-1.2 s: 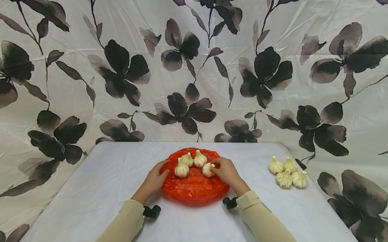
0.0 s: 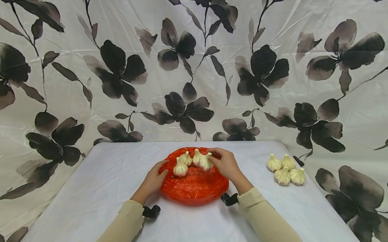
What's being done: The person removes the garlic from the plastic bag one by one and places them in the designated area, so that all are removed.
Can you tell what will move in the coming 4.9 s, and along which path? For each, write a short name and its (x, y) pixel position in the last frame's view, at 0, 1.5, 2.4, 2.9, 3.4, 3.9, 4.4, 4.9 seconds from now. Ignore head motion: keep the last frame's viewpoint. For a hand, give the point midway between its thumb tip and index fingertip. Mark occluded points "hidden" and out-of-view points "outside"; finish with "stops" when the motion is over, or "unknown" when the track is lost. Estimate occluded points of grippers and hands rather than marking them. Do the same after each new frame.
white garlic bulb: (206, 163) (239, 158) (264, 160) (277, 163) (291, 165) (298, 172) (304, 177) (307, 183)
right hand: (201, 154) (235, 148) (261, 150) (275, 152) (288, 154) (296, 160) (299, 166) (300, 172)

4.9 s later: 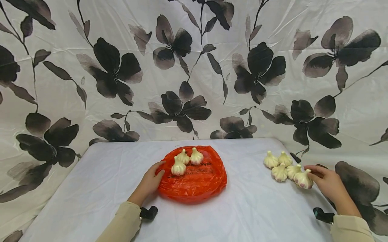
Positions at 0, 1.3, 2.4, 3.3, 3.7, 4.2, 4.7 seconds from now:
white garlic bulb: (304, 180) (306, 186) (308, 189) stops
right hand: (297, 169) (301, 175) (287, 161) (266, 153) (255, 150) (245, 146) (235, 145)

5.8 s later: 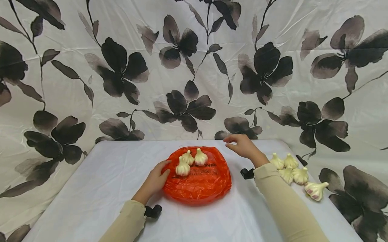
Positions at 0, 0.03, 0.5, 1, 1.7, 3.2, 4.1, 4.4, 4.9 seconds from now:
right hand: (219, 143) (218, 143) (209, 144) (202, 144) (192, 148) (190, 152) (192, 151) (194, 150) (200, 146)

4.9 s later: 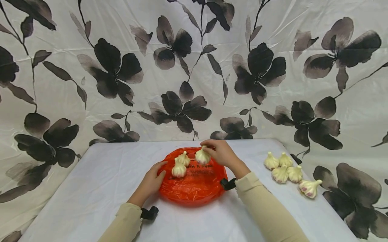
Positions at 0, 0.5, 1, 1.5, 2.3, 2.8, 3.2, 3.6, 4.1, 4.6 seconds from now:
white garlic bulb: (202, 156) (211, 156) (223, 156) (237, 159) (256, 169) (267, 175) (275, 179) (282, 183) (289, 186) (294, 187)
right hand: (195, 147) (204, 146) (218, 146) (232, 149) (250, 160) (261, 165) (268, 168) (275, 171) (282, 175) (287, 175)

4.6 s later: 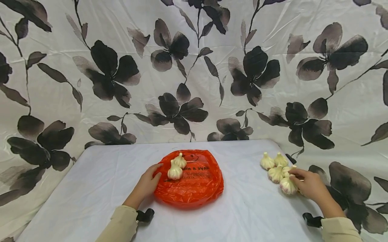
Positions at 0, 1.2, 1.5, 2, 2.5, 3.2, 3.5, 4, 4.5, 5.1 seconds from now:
right hand: (282, 175) (271, 168) (264, 162) (248, 156) (235, 154) (222, 152) (217, 150) (208, 148) (200, 145) (191, 150)

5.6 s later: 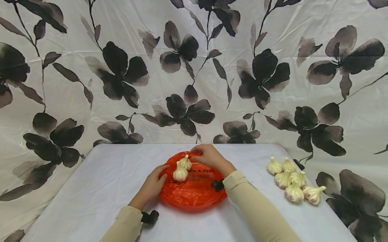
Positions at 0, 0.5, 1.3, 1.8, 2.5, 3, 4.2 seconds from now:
white garlic bulb: (180, 173) (180, 173) (180, 176) (181, 176) (185, 173) (190, 173) (206, 162)
right hand: (186, 155) (177, 160) (170, 166) (173, 166) (177, 165) (182, 164) (200, 152)

